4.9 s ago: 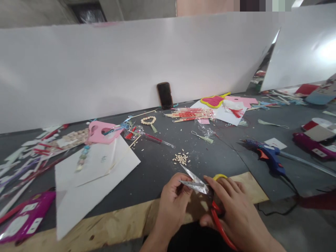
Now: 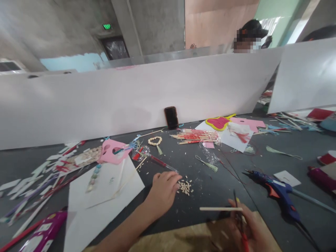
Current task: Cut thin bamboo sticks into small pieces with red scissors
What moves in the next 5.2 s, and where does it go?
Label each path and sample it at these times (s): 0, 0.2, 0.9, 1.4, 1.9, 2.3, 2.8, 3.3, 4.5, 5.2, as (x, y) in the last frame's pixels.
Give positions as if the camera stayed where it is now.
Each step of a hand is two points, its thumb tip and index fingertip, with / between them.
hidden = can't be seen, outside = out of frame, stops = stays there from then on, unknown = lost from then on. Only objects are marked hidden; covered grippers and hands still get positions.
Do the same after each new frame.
scissors with red and yellow handles: (241, 224) (222, 216) (206, 213) (210, 214) (208, 214) (209, 215) (208, 211) (210, 215) (210, 217) (210, 214)
thin bamboo stick: (221, 209) (202, 207) hidden hidden hidden hidden hidden hidden hidden hidden
left hand: (176, 183)/(182, 178) (191, 199)/(195, 189) (193, 205)/(198, 207) (191, 206)/(195, 202) (188, 203)/(193, 209) (188, 201)/(192, 208) (188, 199)/(190, 203) (189, 203)/(191, 209) (189, 203)/(191, 204) (188, 204)/(189, 210)
right hand: (227, 218)/(227, 203) (218, 218)/(216, 201) (208, 222)/(209, 196) (209, 221)/(211, 209) (204, 224)/(208, 206) (209, 219)/(210, 209) (207, 217)/(209, 208) (209, 219)/(211, 211) (206, 220)/(213, 218) (209, 226)/(210, 212)

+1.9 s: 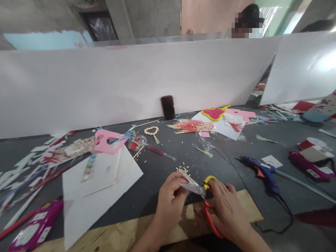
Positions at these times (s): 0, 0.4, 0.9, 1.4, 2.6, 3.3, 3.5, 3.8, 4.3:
right hand: (200, 202)/(205, 187) (206, 198)/(206, 189) (204, 196)/(205, 189) (205, 198)/(207, 191) (202, 198)/(209, 197) (205, 203)/(206, 192) (206, 206)/(204, 193) (208, 206)/(204, 191) (202, 199)/(206, 194)

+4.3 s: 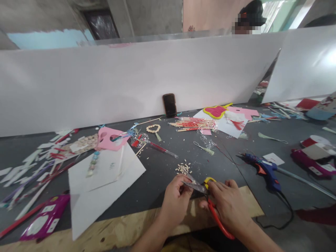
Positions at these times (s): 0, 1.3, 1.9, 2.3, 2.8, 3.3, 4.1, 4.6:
right hand: (203, 194)/(207, 189) (205, 192)/(208, 189) (204, 195)/(206, 182) (204, 192)/(207, 187) (204, 196)/(206, 182) (203, 191)/(206, 188) (205, 192)/(205, 186) (206, 196)/(207, 193)

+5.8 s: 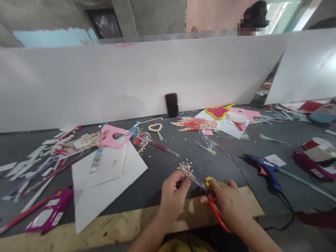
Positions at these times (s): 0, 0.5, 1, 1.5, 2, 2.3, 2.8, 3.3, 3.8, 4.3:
left hand: (189, 177)/(191, 182) (191, 181)/(193, 186) (189, 178)/(193, 182) (190, 178)/(193, 188) (190, 178)/(193, 186) (193, 182)/(195, 191) (191, 176)/(194, 187) (190, 180)/(192, 183) (190, 181)/(192, 185) (188, 178)/(191, 182)
right hand: (205, 193)/(208, 190) (207, 192)/(208, 189) (206, 196)/(208, 186) (202, 191)/(208, 191) (206, 194)/(207, 184) (205, 190)/(207, 185) (200, 189)/(208, 190) (206, 193)/(206, 182) (200, 187)/(206, 187) (205, 192)/(206, 182)

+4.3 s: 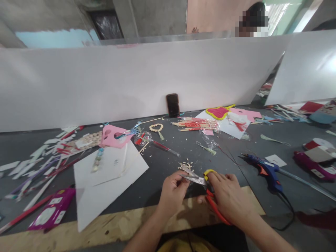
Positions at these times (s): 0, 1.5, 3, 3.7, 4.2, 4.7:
left hand: (189, 177)/(192, 181) (192, 180)/(194, 185) (190, 180)/(194, 184) (190, 177)/(193, 185) (190, 177)/(192, 185) (192, 182)/(194, 189)
right hand: (206, 191)/(207, 182) (202, 189)/(205, 181) (199, 186)/(206, 186) (199, 188)/(208, 193) (202, 188)/(207, 188) (203, 189)/(205, 183)

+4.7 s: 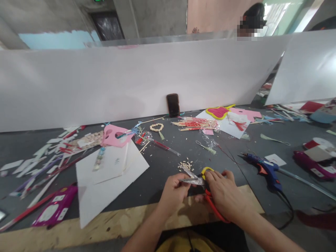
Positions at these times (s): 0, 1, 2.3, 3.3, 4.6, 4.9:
scissors with red and yellow handles: (204, 183) (204, 182) (215, 157) stops
left hand: (192, 181)/(194, 188) (189, 174)/(191, 183) (179, 163)/(183, 164) (179, 164)/(181, 164) (175, 168)/(179, 168) (175, 168)/(179, 169)
right hand: (203, 188)/(205, 181) (202, 188)/(204, 182) (196, 156)/(196, 157) (187, 156)/(186, 162) (191, 157)/(187, 158) (189, 159)/(187, 162)

